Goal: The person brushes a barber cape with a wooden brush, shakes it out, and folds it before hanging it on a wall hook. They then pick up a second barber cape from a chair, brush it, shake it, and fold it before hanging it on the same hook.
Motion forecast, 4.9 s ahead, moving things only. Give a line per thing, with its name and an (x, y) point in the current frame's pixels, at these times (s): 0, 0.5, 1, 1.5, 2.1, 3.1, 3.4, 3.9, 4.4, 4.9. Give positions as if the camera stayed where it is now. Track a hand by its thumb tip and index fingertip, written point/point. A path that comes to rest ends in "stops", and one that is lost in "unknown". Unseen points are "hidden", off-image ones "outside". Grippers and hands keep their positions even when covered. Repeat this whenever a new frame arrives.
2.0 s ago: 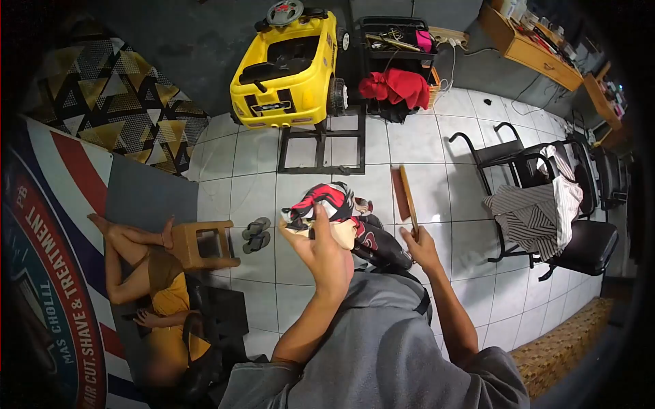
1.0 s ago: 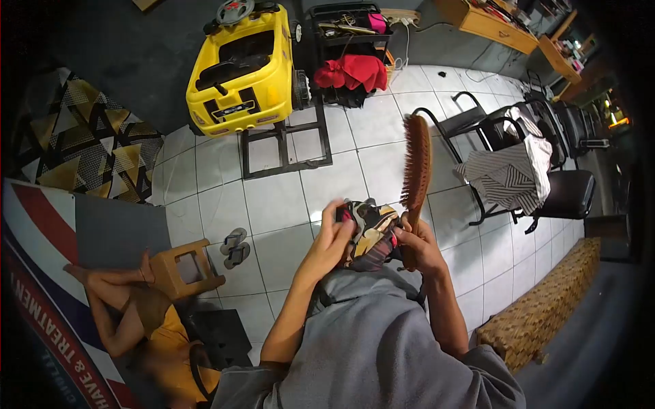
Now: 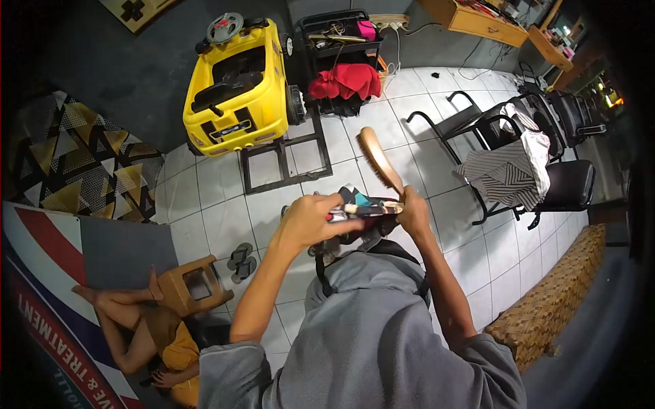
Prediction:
colorful printed barber cape: (363, 213) (365, 133) (368, 244) (364, 208) (378, 181) (367, 200) (360, 257) (402, 205) (402, 201) (386, 209)
wooden brush: (382, 164) (523, 74) (412, 210) (401, 213) (504, 172) (393, 206) (401, 233) (476, 177) (461, 200) (436, 195)
left hand: (347, 221)/(335, 206) (257, 142)/(237, 121) (309, 239)/(314, 229) (325, 248)/(329, 234) (311, 174)/(303, 144) (331, 241)/(329, 233) (317, 270)/(323, 266) (411, 241)/(408, 216) (395, 202)/(397, 196) (391, 232)/(394, 217)
right hand: (397, 203)/(404, 197) (476, 135)/(490, 116) (431, 242)/(427, 234) (420, 245)/(423, 234) (453, 187)/(463, 171) (419, 242)/(418, 235) (419, 262)/(417, 255) (454, 203)/(445, 194) (413, 238)/(432, 227) (403, 235)/(406, 227)

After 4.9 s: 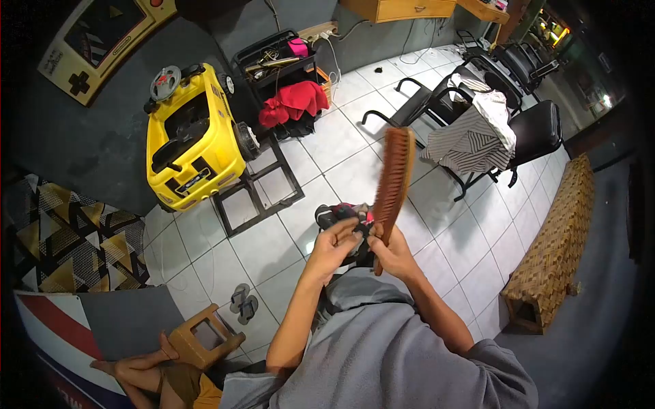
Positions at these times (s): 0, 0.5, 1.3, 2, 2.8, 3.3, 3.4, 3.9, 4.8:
colorful printed barber cape: (348, 218) (354, 230) (362, 236) (353, 202) (353, 228) (354, 217) (355, 219) (362, 277) (361, 287)
wooden brush: (392, 189) (396, 182) (395, 246) (427, 120) (418, 163) (402, 236) (396, 249) (432, 257) (394, 246)
left hand: (359, 238)/(360, 222) (300, 222)/(294, 202) (325, 282)/(317, 276) (278, 185)/(273, 161) (285, 232)/(280, 219) (311, 281)/(307, 265) (310, 288)/(304, 272) (306, 296)/(311, 301) (305, 285)/(307, 286)
right hand: (372, 237)/(372, 229) (418, 242)/(423, 217) (425, 258)/(419, 251) (440, 169)/(437, 160) (427, 206)/(424, 203) (420, 259)/(421, 258) (419, 266)/(423, 267) (443, 295)/(428, 289) (404, 261)/(408, 259)

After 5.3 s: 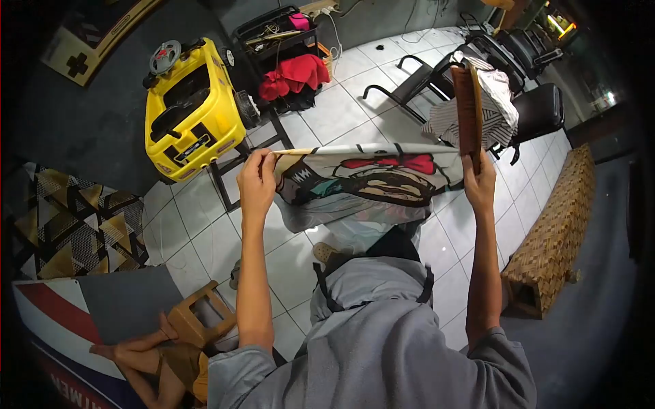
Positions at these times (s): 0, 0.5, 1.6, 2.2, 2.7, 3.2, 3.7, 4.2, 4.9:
colorful printed barber cape: (363, 184) (342, 170) (369, 208) (371, 176) (356, 192) (381, 248) (378, 270) (373, 267) (379, 201)
wooden brush: (469, 115) (401, 166) (410, 147) (410, 109) (401, 223) (447, 225) (410, 241) (396, 239) (483, 180)
left hand: (270, 156)/(271, 156) (295, 148)/(302, 162) (320, 204)/(328, 185) (273, 158)/(279, 136) (319, 266)/(327, 255) (317, 282)/(327, 275) (340, 295)/(339, 296) (330, 294)/(331, 293) (310, 236)/(312, 232)
right hand: (466, 155)/(466, 148) (400, 208)/(400, 205) (410, 186)/(408, 184) (442, 141)/(440, 129) (426, 232)/(427, 230) (444, 252)/(438, 256) (423, 264)/(426, 266) (415, 254)/(420, 251) (458, 210)/(454, 204)

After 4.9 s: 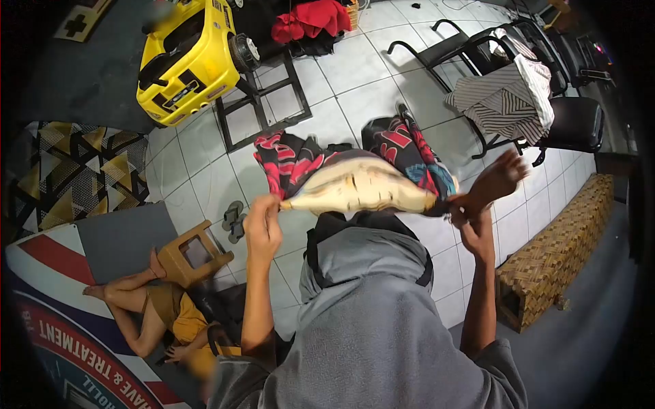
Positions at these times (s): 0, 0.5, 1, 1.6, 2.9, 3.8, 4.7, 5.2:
colorful printed barber cape: (356, 179) (351, 203) (347, 230) (357, 199) (352, 231) (350, 217) (348, 222) (348, 213)
wooden brush: (494, 184) (393, 208) (379, 211) (457, 140) (399, 207) (429, 215) (411, 210) (428, 216)
left hand: (272, 205)/(273, 202) (316, 259)/(317, 259) (304, 272)/(305, 268) (276, 207)/(277, 206) (312, 242)/(306, 226) (295, 217)/(294, 214) (313, 242)/(308, 235) (292, 214)/(300, 210)
right hand: (454, 210)/(451, 201) (406, 238)/(414, 237) (402, 229)/(409, 226) (446, 175)/(444, 170) (413, 244)/(423, 250) (428, 248)/(434, 223) (422, 242)/(423, 227) (433, 239)/(435, 224)

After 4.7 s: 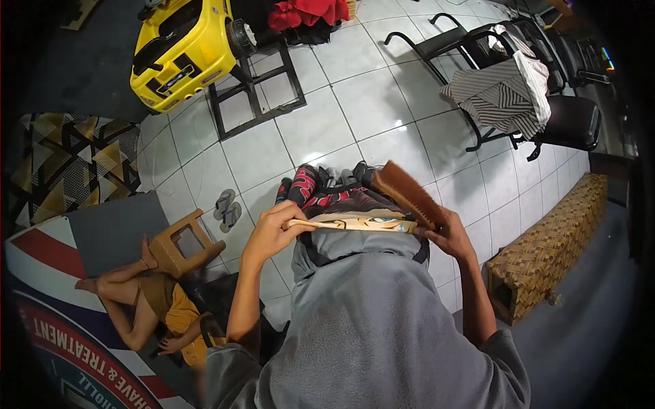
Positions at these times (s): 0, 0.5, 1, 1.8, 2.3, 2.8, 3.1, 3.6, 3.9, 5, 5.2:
colorful printed barber cape: (346, 208) (347, 198) (348, 209) (347, 101) (341, 156) (361, 132) (353, 167) (383, 130) (352, 171) (310, 312) (287, 314)
wooden brush: (409, 196) (428, 202) (409, 221) (612, 121) (424, 185) (557, 215) (416, 204) (577, 184) (396, 211) (325, 359) (294, 336)
left hand: (310, 227)/(305, 220) (289, 198)/(297, 194) (299, 249)/(296, 246) (133, 70)/(134, 55) (275, 212)/(276, 212) (260, 156)/(240, 146) (291, 237)/(291, 224) (247, 129)/(237, 98) (302, 238)/(298, 235) (298, 285)/(313, 282) (271, 302)/(275, 297)
right hand: (420, 229)/(421, 214) (432, 225)/(434, 210) (425, 260)/(425, 248) (560, 99)/(565, 85) (435, 210)/(433, 199) (513, 148)/(512, 140) (425, 226)/(424, 222) (517, 146)/(527, 137) (413, 234)/(418, 231) (291, 354)/(308, 351) (266, 345)/(278, 338)

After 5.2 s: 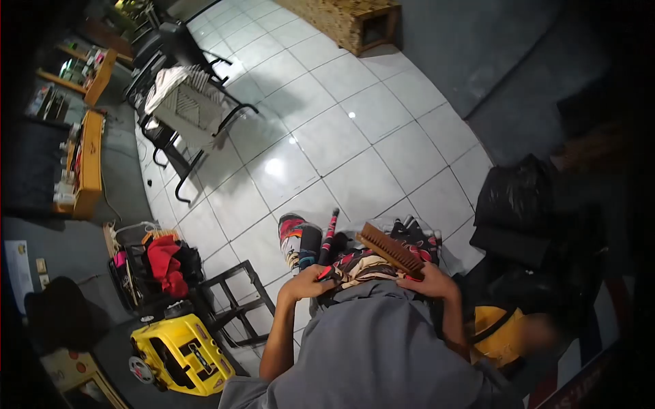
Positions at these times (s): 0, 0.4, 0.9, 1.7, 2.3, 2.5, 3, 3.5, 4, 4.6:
colorful printed barber cape: (358, 264) (439, 266) (493, 224) (578, 148) hidden hidden hidden hidden hidden hidden
wooden brush: (392, 252) (455, 254) (502, 233) (590, 156) hidden hidden hidden hidden hidden hidden
left hand: (339, 282)/(341, 277) (429, 282)/(429, 275) (504, 254)/(494, 242) (570, 151)/(577, 150) unknown
right hand: (403, 285)/(403, 270) (461, 283)/(461, 276) (503, 261)/(500, 253) (588, 164)/(589, 156) unknown

